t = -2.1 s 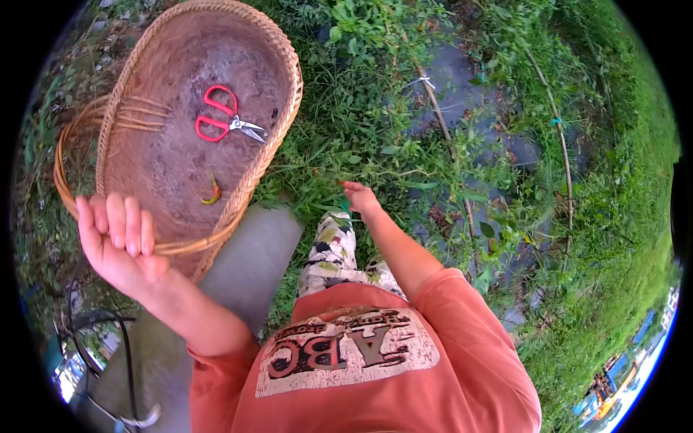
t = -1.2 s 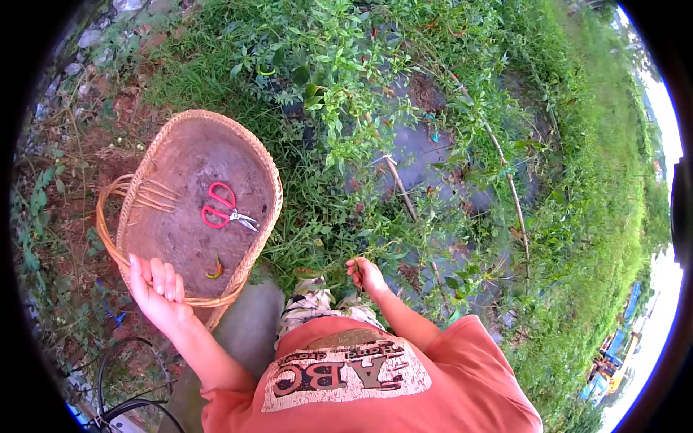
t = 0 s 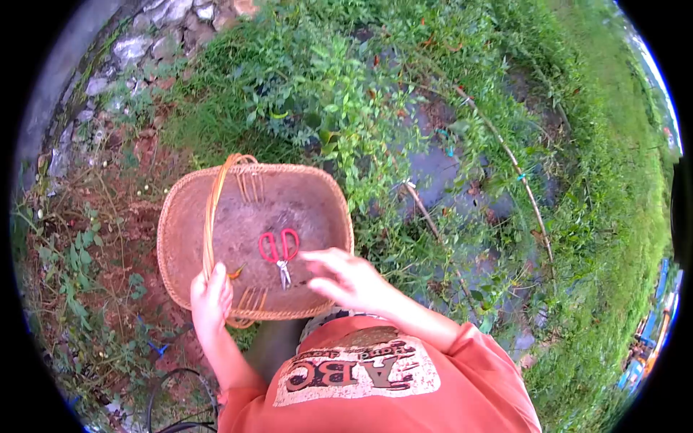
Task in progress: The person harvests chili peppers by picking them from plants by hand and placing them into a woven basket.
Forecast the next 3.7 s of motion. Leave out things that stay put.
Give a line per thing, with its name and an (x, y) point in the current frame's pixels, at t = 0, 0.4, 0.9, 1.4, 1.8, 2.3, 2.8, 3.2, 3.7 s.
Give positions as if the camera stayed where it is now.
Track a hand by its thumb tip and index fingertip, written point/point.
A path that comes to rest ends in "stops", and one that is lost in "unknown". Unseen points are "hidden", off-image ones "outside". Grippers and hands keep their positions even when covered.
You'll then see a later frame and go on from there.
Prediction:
woven basket: (257, 240) (217, 209) (204, 144) (199, 91) (201, 63) (207, 45) (217, 43) stops
red-handled scissors: (280, 255) (242, 223) (220, 151) (213, 98) (213, 71) (218, 55) (226, 55) stops
small curved green-orange chili: (234, 274) (194, 241) (184, 156) (179, 103) (183, 71) (187, 52) (197, 48) stops
mottled orange chili: (322, 250) (241, 194) (224, 133) (217, 85) (219, 59) (225, 43) (235, 43) stops
long red chili: hidden hidden hidden (370, 88) (381, 94) (374, 102) (392, 88) (391, 73) (393, 81)
left hand: (217, 264)/(218, 287) (151, 243)/(157, 270) (138, 167)/(135, 183) (134, 101)/(132, 114) (139, 58)/(136, 72) (146, 34)/(141, 48) (160, 26)/(153, 38) stops
right hand: (315, 283)/(308, 260) (416, 68)/(402, 68) (367, 103)/(370, 102) (382, 78)/(379, 77) (392, 71)/(385, 76) (375, 69)/(374, 77) (416, 77)/(414, 75) (413, 68)/(412, 65) (428, 72)/(425, 69)

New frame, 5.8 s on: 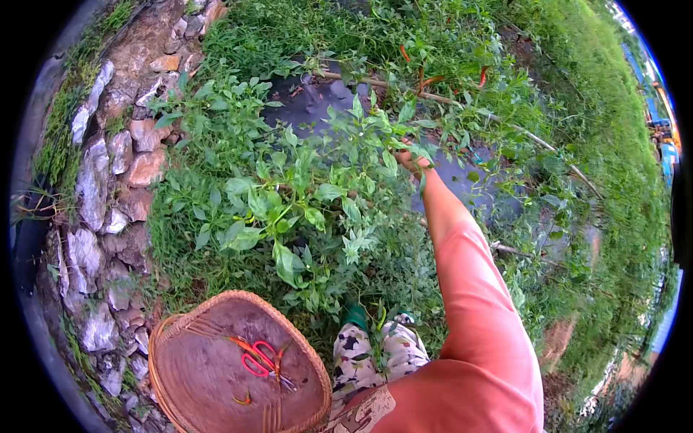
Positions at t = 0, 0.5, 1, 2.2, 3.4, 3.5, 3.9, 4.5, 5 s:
woven basket: hidden (247, 362) (246, 373) (207, 380) (138, 396) (108, 353) hidden hidden hidden
red-handled scissors: hidden (277, 358) (277, 368) (232, 377) (156, 398) (123, 356) (31, 281) hidden hidden
small curved green-orange chili: hidden (255, 396) (256, 407) (218, 413) outside (128, 394) (48, 316) hidden hidden
mottled orange chili: hidden (247, 335) (249, 348) (205, 357) (132, 379) (102, 335) hidden hidden hidden
long red chili: hidden (263, 345) (264, 357) (220, 366) (147, 389) (112, 344) hidden hidden hidden
green-brown chili: hidden (288, 355) (287, 366) (242, 375) (167, 393) (135, 361) (33, 288) hidden hidden
red chili with green stem: hidden hidden hidden (499, 204) outside (133, 378) (34, 293) hidden hidden

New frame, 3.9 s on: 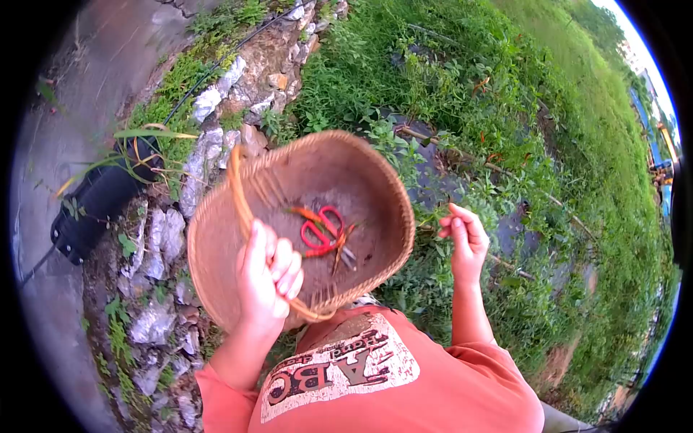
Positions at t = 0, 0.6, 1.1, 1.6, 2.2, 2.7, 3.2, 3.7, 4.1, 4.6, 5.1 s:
woven basket: (301, 233) (292, 28) outside outside outside outside outside outside outside outside outside
red-handled scissors: (328, 237) (311, 9) outside outside outside outside outside outside outside (488, 2) (492, 2)
small curved green-orange chili: (329, 277) (272, 42) hidden hidden hidden hidden hidden hidden hidden hidden hidden
mottled orange chili: (306, 214) (331, 19) outside outside outside outside outside outside outside outside outside
green-brown chili: (340, 244) (320, 14) outside outside outside outside outside (478, 1) outside (492, 7) hidden
red chili with green stem: (318, 251) (301, 18) hidden hidden hidden hidden hidden outside outside hidden hidden
left hand: (252, 223)/(269, 255) outside outside outside outside outside outside outside outside outside outside
right hand: (456, 220)/(452, 206) (451, 172)/(450, 162) (453, 101)/(454, 99) (469, 75)/(470, 76) (473, 78)/(474, 82) (481, 78)/(486, 88) (498, 88)/(495, 89) (485, 91)/(481, 91) (484, 88)/(482, 91) (485, 83)/(484, 88) (476, 86)/(479, 96)

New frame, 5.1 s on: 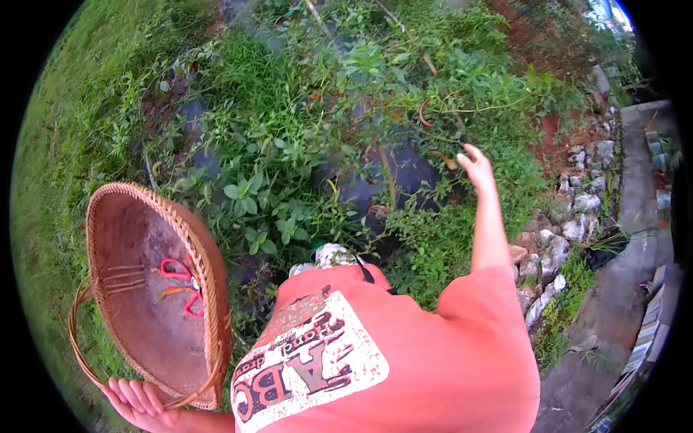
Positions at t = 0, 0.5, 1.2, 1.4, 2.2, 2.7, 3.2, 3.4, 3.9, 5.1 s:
woven basket: (158, 292) (151, 299) (149, 294) (148, 294) (150, 296) (125, 347) (134, 392) (136, 387) (121, 337) (114, 336)
red-handled scissors: (187, 286) (180, 293) (179, 284) (178, 281) (177, 288) (142, 333) (141, 381) (148, 381) hidden (142, 323)
mottled orange chili: (172, 291) (164, 301) (168, 297) (166, 294) (163, 300) (133, 341) (139, 392) (143, 392) hidden (132, 340)
green-brown chili: hidden hidden hidden hidden (179, 262) (149, 322) (134, 366) (144, 368) hidden hidden
short orange-red chili: (446, 161) (434, 121) hidden hidden (428, 132) (406, 141) (383, 151) (308, 153) hidden (174, 399)
left hand: (104, 392)/(125, 405) (100, 387)/(121, 400) (101, 384)/(117, 392) (103, 388)/(119, 396) (105, 377)/(122, 390) unknown
right hand: (460, 155)/(465, 146) (422, 120)/(427, 117) (421, 120)/(434, 108) (426, 112)/(438, 106) (437, 128)/(429, 124) (433, 138)/(431, 136) (417, 125)/(401, 137) (321, 138)/(326, 148) (152, 403)/(144, 397) (518, 184)/(513, 173)

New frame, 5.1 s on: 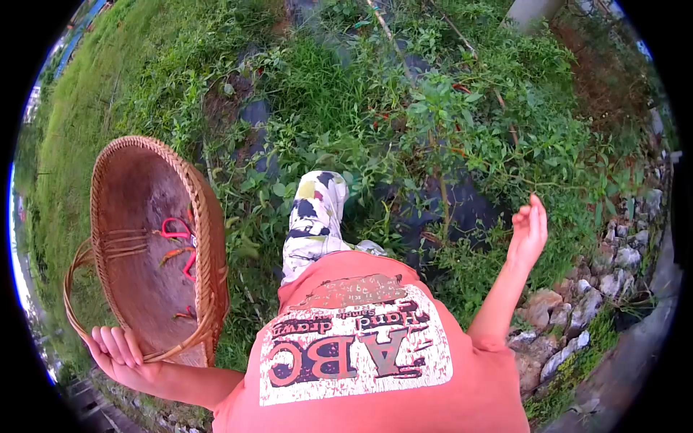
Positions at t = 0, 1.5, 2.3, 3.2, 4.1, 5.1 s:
woven basket: (158, 247) hidden (182, 229) (168, 255) (224, 322) (216, 279)
red-handled scissors: (186, 245) hidden (209, 245) (189, 278) (260, 341) (241, 302)
small curved green-orange chili: hidden hidden (189, 303) (158, 322) (225, 379) (204, 348)
mottled orange chili: (172, 254) hidden (186, 234) (164, 257) (244, 327) (218, 274)
green-brown chili: hidden hidden (230, 234) (212, 278) (285, 335) (261, 304)
red chili with green stem: hidden hidden (206, 289) (182, 316) (248, 370) (228, 341)
short orange-red chili: (184, 315) hidden (154, 277) (126, 288) (192, 361) (170, 315)
curved red chili: hidden hidden (382, 284) (333, 296) (234, 338) (209, 296)
long red chili: hidden hidden (337, 312) (325, 328) (222, 317) (197, 250)

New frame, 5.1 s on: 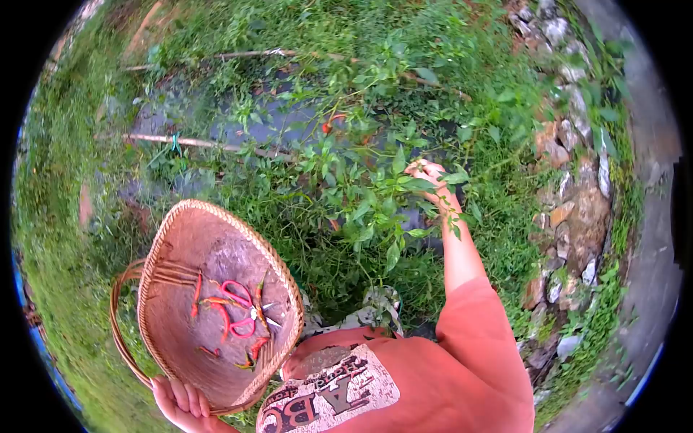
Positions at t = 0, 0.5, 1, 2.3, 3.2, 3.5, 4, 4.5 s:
woven basket: (220, 305) (199, 305) (188, 303) (199, 292) (199, 295) (196, 293) (188, 295) hidden
red-handled scissors: (246, 311) (219, 317) (204, 316) (217, 304) (215, 305) (208, 304) (196, 304) hidden
small curved green-orange chili: (247, 363) (206, 365) (188, 357) (198, 343) (198, 343) (191, 336) (181, 334) hidden
mottled orange chili: (219, 301) (189, 303) (177, 299) (192, 287) (190, 289) (188, 289) (178, 292) hidden
green-brown chili: (259, 303) (233, 311) (219, 312) (231, 300) (229, 301) (220, 301) (206, 304) hidden
red chili with green stem: (259, 346) (223, 351) (207, 348) (218, 335) (216, 333) (207, 329) (195, 327) hidden
short orange-red chili: (209, 352) (172, 348) (159, 339) (169, 325) (172, 325) (169, 320) (162, 320) hidden
curved red chili: (224, 320) (195, 323) (181, 316) (194, 303) (194, 304) (189, 303) (180, 303) hidden
long red chili: (197, 294) (170, 296) (160, 290) (175, 279) (176, 281) (174, 281) (167, 286) hidden
slim orange-red chili: (418, 168) (325, 205) (186, 266) (202, 258) (200, 261) (197, 263) (186, 267) hidden
green-orange chili: hidden hidden hidden hidden hidden (361, 132) (360, 158) hidden
left hand: (151, 378)/(165, 391) (157, 371)/(172, 386) (153, 378)/(163, 398) (154, 356)/(163, 376) (153, 354)/(164, 375) (157, 360)/(167, 367) (157, 358)/(168, 370) unknown
right hand: (412, 168)/(409, 168) (354, 373)/(346, 368) (395, 130)/(386, 130) (357, 140)/(355, 147) (357, 142)/(364, 143) (352, 143)/(358, 134) (357, 159)/(358, 157) (196, 292)/(192, 275)

